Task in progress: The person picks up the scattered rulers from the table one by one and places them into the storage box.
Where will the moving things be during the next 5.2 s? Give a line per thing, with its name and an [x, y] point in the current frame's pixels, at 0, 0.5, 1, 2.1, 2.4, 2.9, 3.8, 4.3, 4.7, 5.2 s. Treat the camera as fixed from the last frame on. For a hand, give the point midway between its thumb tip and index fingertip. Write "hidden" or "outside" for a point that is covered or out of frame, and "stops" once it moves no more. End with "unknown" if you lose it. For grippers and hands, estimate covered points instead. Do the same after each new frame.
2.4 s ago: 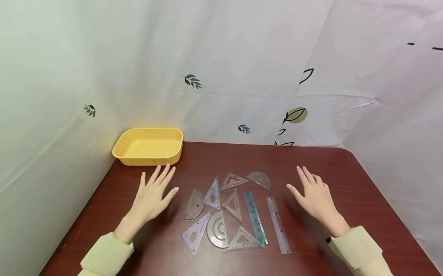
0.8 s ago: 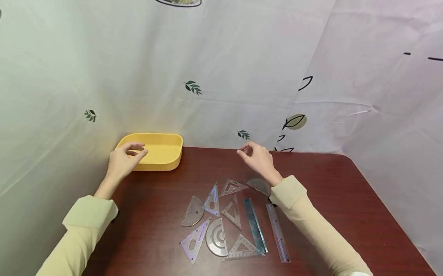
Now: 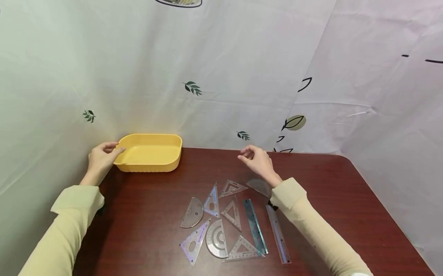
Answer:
yellow plastic storage box: [147, 153] [147, 153] [149, 154] [157, 158] [160, 160] [165, 161] [176, 166] [179, 168] [181, 169] [185, 171]
left hand: [114, 146] [111, 148] [110, 153] [117, 162] [122, 163] [127, 167] [138, 175] [140, 178] [143, 180] [146, 182]
right hand: [237, 156] [240, 159] [243, 161] [252, 169] [256, 173] [260, 177] [267, 195] [271, 212] [271, 218] [271, 219]

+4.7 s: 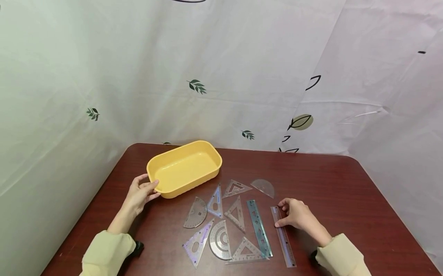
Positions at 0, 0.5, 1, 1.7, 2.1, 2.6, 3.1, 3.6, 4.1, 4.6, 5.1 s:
clear purple straight ruler: [283, 236] [283, 237] [284, 235] [278, 223] [262, 207] [235, 184] [209, 172] [194, 168] [190, 174] [189, 176] [188, 178]
right hand: [275, 219] [275, 221] [275, 217] [270, 201] [259, 186] [236, 165] [214, 153] [202, 152] [195, 161] [194, 167] [197, 171]

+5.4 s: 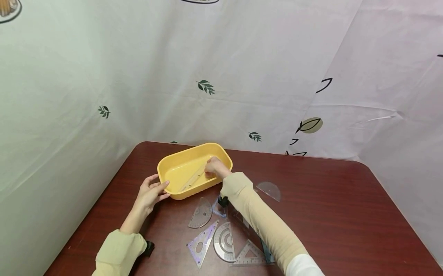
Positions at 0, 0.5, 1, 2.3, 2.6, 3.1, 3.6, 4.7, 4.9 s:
right hand: [201, 171] [198, 162] [203, 159] [224, 178] [236, 182] [254, 183] [263, 185] [268, 191] [268, 191]

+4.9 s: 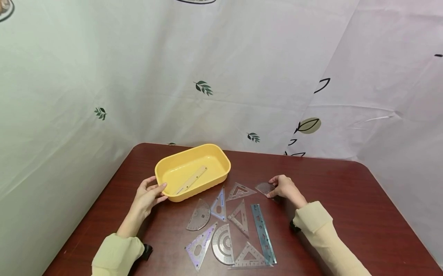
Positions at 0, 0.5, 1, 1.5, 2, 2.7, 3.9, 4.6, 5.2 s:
small clear protractor: [267, 190] [268, 190] [268, 191] [269, 192] [267, 188] [255, 173] [217, 163] [201, 171] [198, 174]
right hand: [267, 192] [267, 192] [269, 191] [271, 190] [270, 183] [257, 167] [217, 159] [199, 167] [198, 171]

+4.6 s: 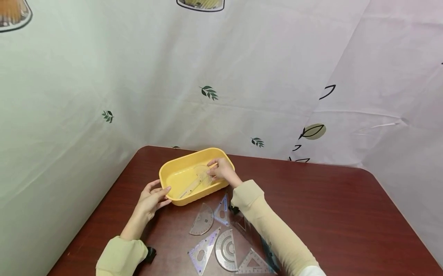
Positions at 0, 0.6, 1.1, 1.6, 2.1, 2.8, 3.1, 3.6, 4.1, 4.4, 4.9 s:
right hand: [203, 171] [202, 174] [204, 178] [204, 180] [204, 179] [210, 168] [214, 165] [225, 167] [232, 171] [237, 176] [239, 185]

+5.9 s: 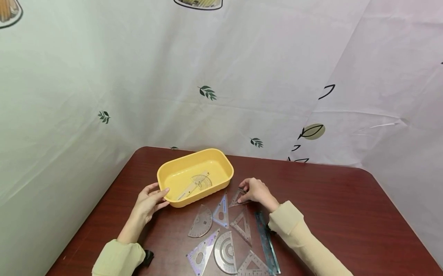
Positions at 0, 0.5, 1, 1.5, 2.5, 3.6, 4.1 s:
small clear isosceles set square: [241, 198] [241, 198] [240, 198] [240, 197] [244, 192] [231, 173] [214, 170]
right hand: [236, 197] [235, 197] [235, 197] [237, 196] [241, 185] [228, 166] [211, 161]

